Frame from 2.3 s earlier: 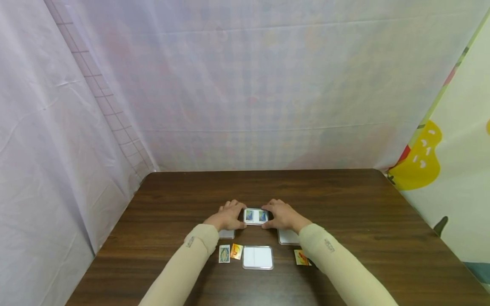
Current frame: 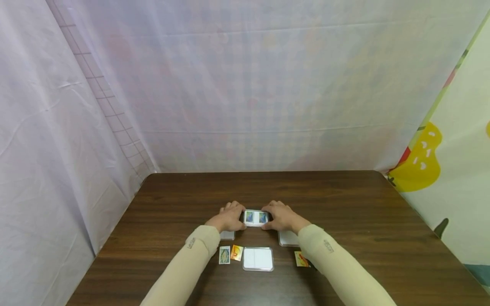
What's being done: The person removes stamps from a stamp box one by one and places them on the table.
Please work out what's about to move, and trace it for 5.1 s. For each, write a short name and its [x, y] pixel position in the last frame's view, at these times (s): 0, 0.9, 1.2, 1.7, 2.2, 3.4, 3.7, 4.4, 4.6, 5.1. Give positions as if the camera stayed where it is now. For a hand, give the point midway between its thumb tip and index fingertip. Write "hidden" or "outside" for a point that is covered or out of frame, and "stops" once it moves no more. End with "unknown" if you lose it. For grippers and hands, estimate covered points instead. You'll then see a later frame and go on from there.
clear plastic box lid: [256, 218] [257, 218] [257, 218] [256, 218] [257, 218] [276, 208] [283, 209] [308, 215] [309, 215] [312, 216]
right hand: [268, 217] [268, 217] [268, 217] [268, 216] [269, 217] [287, 208] [295, 208] [318, 213] [320, 213] [323, 215]

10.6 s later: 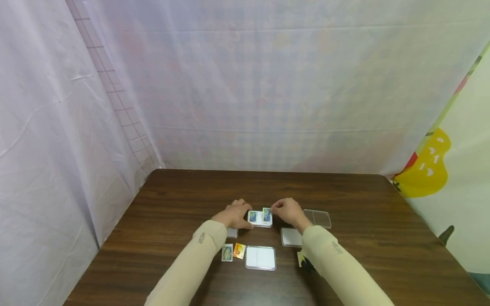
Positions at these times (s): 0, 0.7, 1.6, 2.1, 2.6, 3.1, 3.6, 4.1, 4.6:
blue-green landscape stamp: [266, 214] [283, 208] [288, 213] stops
right hand: [278, 209] [292, 203] [297, 207] [297, 208] [299, 207] [295, 206] [290, 204] [281, 203] [271, 206]

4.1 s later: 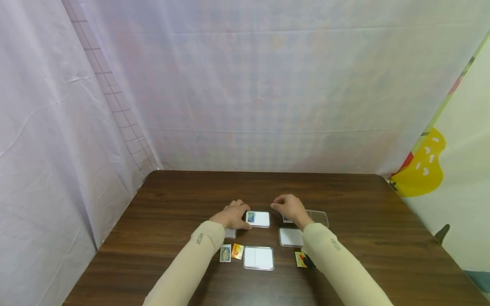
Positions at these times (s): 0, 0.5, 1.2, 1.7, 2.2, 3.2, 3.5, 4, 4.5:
blue-green landscape stamp: [251, 218] [251, 218] [251, 218] [251, 218] [252, 217] [253, 216] [253, 215] [259, 209] [273, 208]
right hand: [279, 203] [269, 206] [262, 210] [263, 211] [263, 211] [264, 209] [265, 209] [271, 204] [284, 203]

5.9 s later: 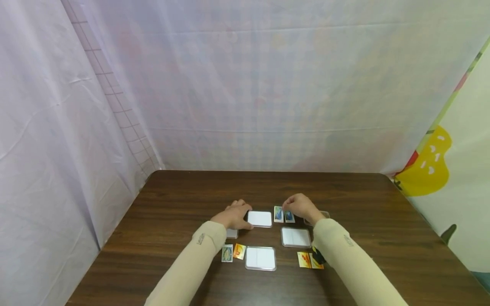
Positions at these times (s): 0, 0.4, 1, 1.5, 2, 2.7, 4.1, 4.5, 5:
clear plastic box lid: [317, 218] [317, 218] [317, 218] [317, 218] [317, 218] [316, 218] [315, 217] [308, 212] [290, 210]
left hand: [259, 216] [259, 216] [259, 215] [259, 216] [259, 215] [259, 216] [259, 215] [258, 212] [262, 206]
right hand: [289, 206] [291, 203] [296, 201] [308, 201] [320, 209] [324, 214] [322, 215] [316, 211] [299, 208]

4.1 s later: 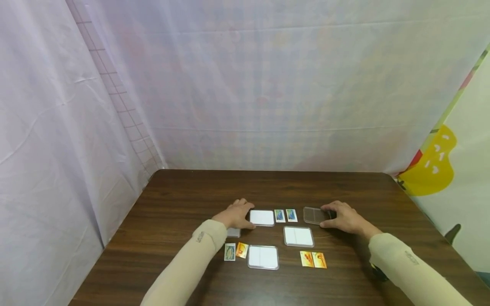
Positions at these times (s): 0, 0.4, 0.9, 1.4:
clear plastic box lid: [318, 216] [311, 212] [293, 209] hidden
right hand: [325, 215] [319, 210] [302, 207] unknown

